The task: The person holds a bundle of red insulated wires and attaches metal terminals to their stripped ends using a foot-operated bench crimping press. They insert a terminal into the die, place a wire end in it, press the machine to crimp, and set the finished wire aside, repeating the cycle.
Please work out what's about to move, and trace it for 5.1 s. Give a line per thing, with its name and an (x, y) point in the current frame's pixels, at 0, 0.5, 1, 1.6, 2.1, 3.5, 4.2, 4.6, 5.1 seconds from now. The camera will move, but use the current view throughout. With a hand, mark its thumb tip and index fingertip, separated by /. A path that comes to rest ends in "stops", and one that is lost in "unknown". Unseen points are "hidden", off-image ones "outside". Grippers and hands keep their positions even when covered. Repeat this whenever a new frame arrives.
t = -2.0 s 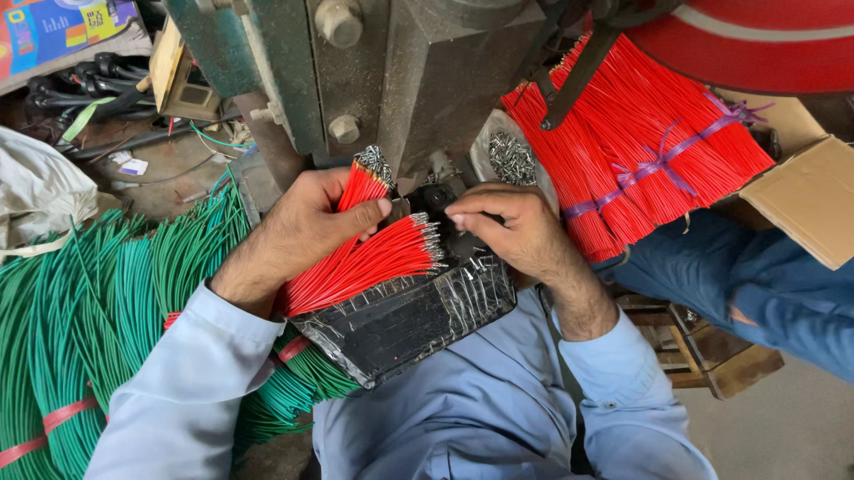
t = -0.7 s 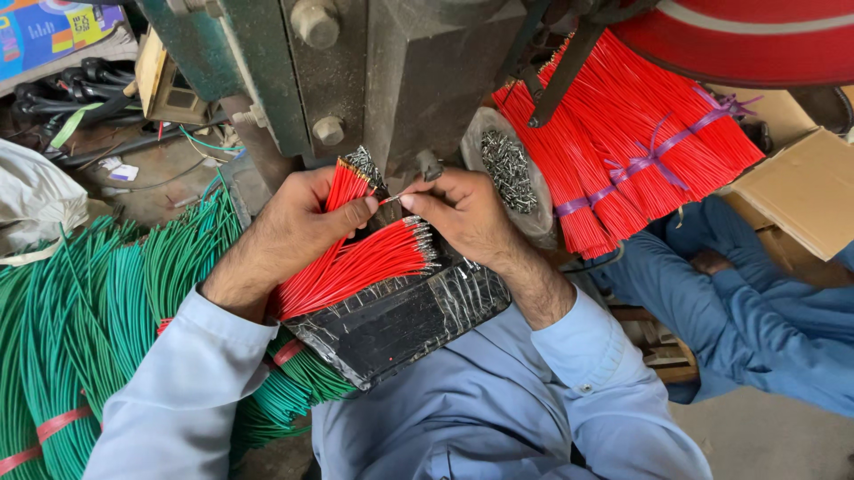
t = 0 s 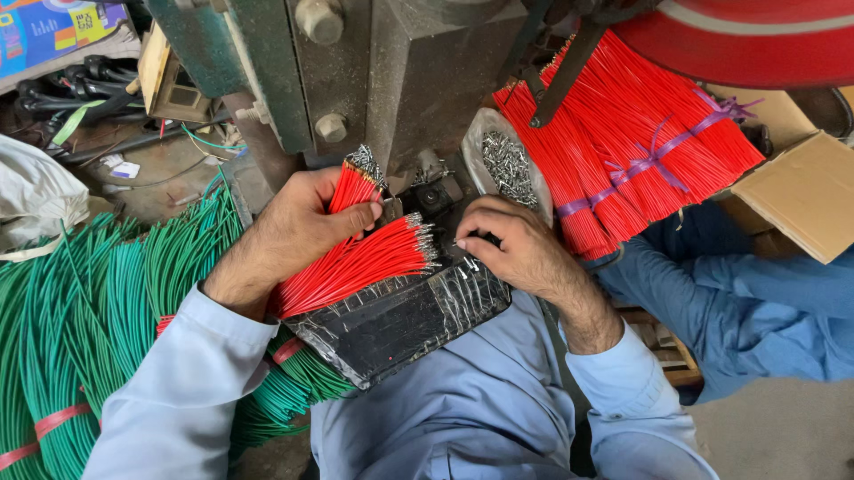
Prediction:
small metal terminal: (458, 243) (407, 196) (396, 198) hidden hidden hidden hidden hidden hidden
right hand: (465, 242)/(466, 236) (419, 201)/(417, 187) (408, 202)/(406, 196) (444, 220)/(434, 212) (454, 217)/(443, 205) (406, 199)/(404, 195) (465, 240)/(462, 230) (461, 236)/(462, 222) (425, 197)/(419, 190)

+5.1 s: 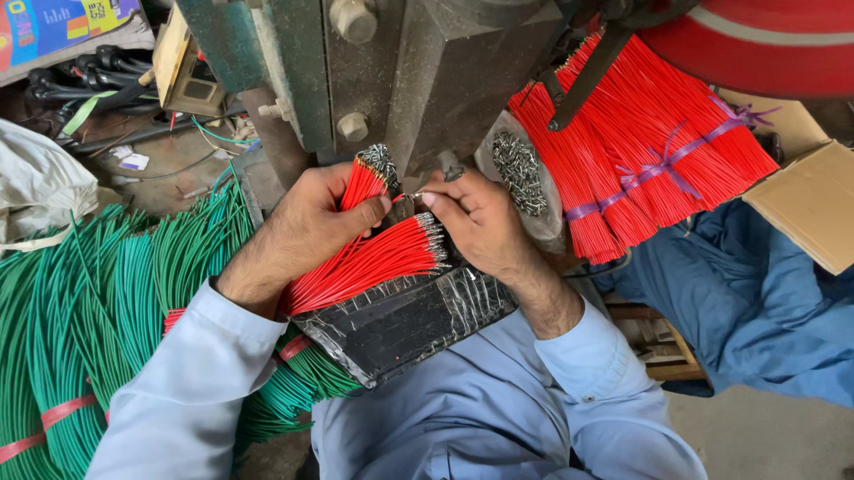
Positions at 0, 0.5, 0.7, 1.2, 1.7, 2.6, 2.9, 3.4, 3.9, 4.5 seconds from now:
right hand: (434, 197)/(428, 189) (418, 197)/(416, 193) (417, 201)/(413, 195) (488, 268)/(487, 252) (465, 201)/(457, 195) (416, 195)/(414, 192) (415, 195)/(413, 190) (483, 268)/(476, 251) (436, 194)/(428, 186) (418, 198)/(414, 191)

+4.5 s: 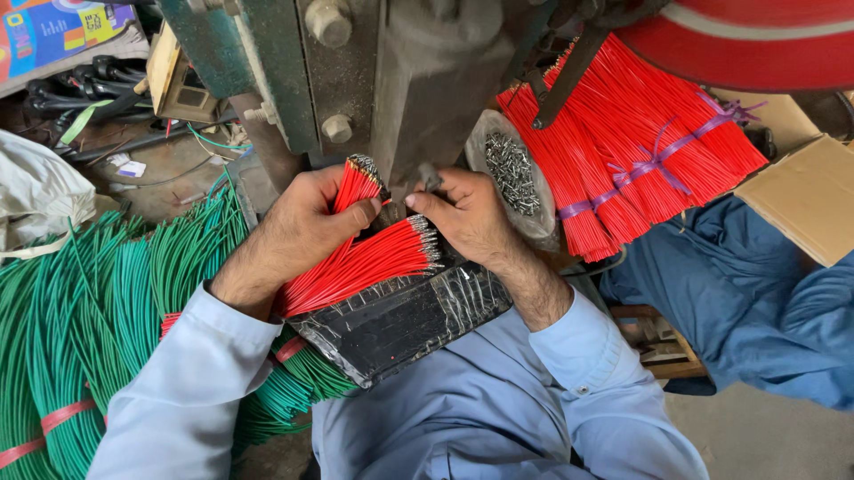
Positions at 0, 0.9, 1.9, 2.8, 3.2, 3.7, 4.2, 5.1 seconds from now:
right hand: (412, 200)/(409, 193) (462, 234)/(463, 228) (410, 198)/(412, 198) (510, 179)/(506, 170) (510, 186)/(503, 177) (471, 247)/(461, 238) (430, 197)/(424, 194) (412, 200)/(412, 197)

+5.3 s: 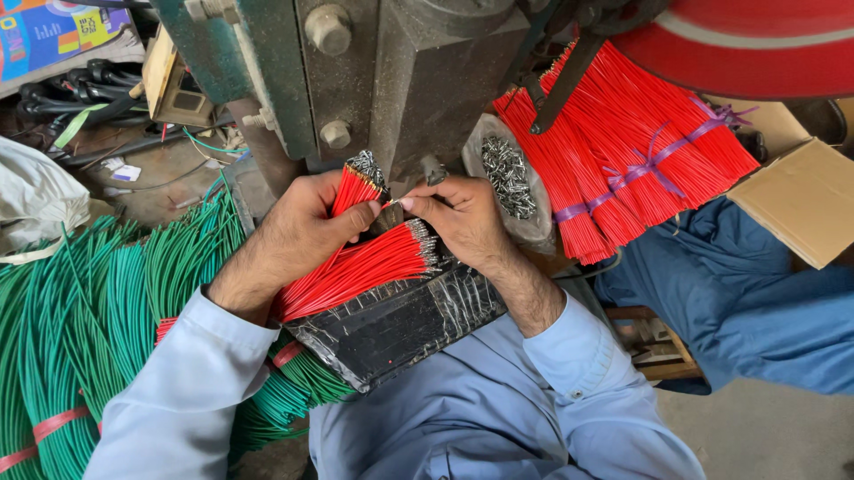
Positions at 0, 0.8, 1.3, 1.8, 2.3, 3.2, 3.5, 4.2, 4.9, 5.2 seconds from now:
left hand: (375, 209)/(372, 212) (384, 228)/(382, 213) (383, 219)/(382, 212) (378, 216)/(376, 217) (374, 211)/(379, 209) (384, 228)/(381, 215) (379, 217)/(381, 214) (376, 209)/(382, 202) (380, 212)/(378, 215) (381, 217)/(382, 211)
right hand: (408, 203)/(407, 199) (465, 236)/(461, 226) (462, 243)/(462, 230) (473, 217)/(476, 210) (417, 198)/(413, 196) (450, 230)/(444, 220) (451, 227)/(447, 218) (412, 203)/(410, 202) (457, 234)/(453, 224) (456, 241)/(454, 231)

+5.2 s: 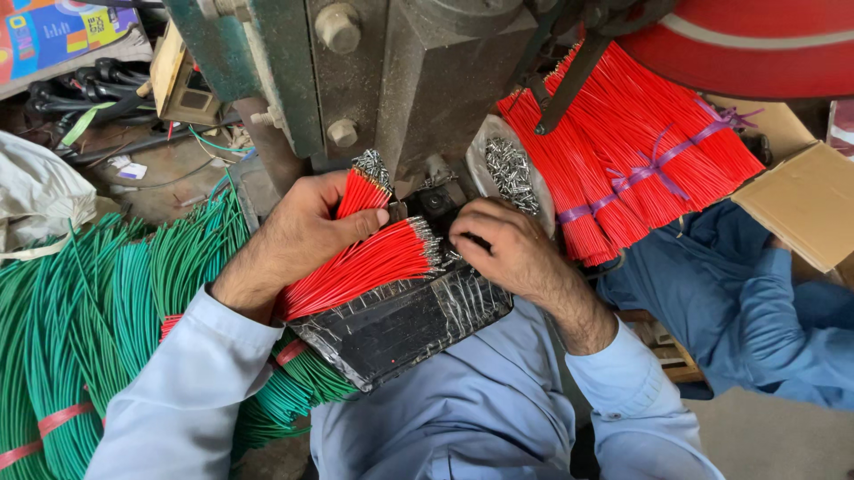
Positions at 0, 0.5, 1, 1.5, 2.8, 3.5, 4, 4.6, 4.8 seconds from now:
right hand: (459, 242)/(457, 232) (436, 200)/(431, 192) (414, 204)/(414, 202) (415, 207)/(410, 201) (472, 226)/(462, 217) (467, 245)/(466, 236) (467, 244)/(465, 235) (466, 242)/(464, 233) (470, 237)/(470, 230)

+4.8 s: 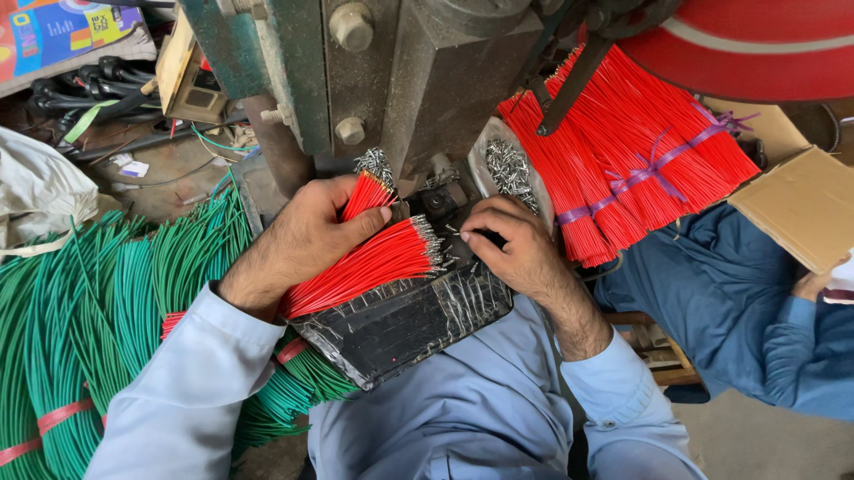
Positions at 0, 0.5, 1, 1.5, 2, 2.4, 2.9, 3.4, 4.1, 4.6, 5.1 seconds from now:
small metal terminal: hidden hidden hidden hidden hidden hidden hidden hidden (453, 212) (412, 196) (403, 200)
right hand: (470, 238)/(470, 231) (454, 190)/(447, 184) (431, 190)/(431, 185) (429, 198)/(425, 187) (417, 203)/(414, 199) (414, 201)/(412, 197) (413, 202)/(411, 198) (452, 234)/(448, 223) (461, 216)/(456, 213) (424, 199)/(420, 195) (413, 202)/(411, 198)

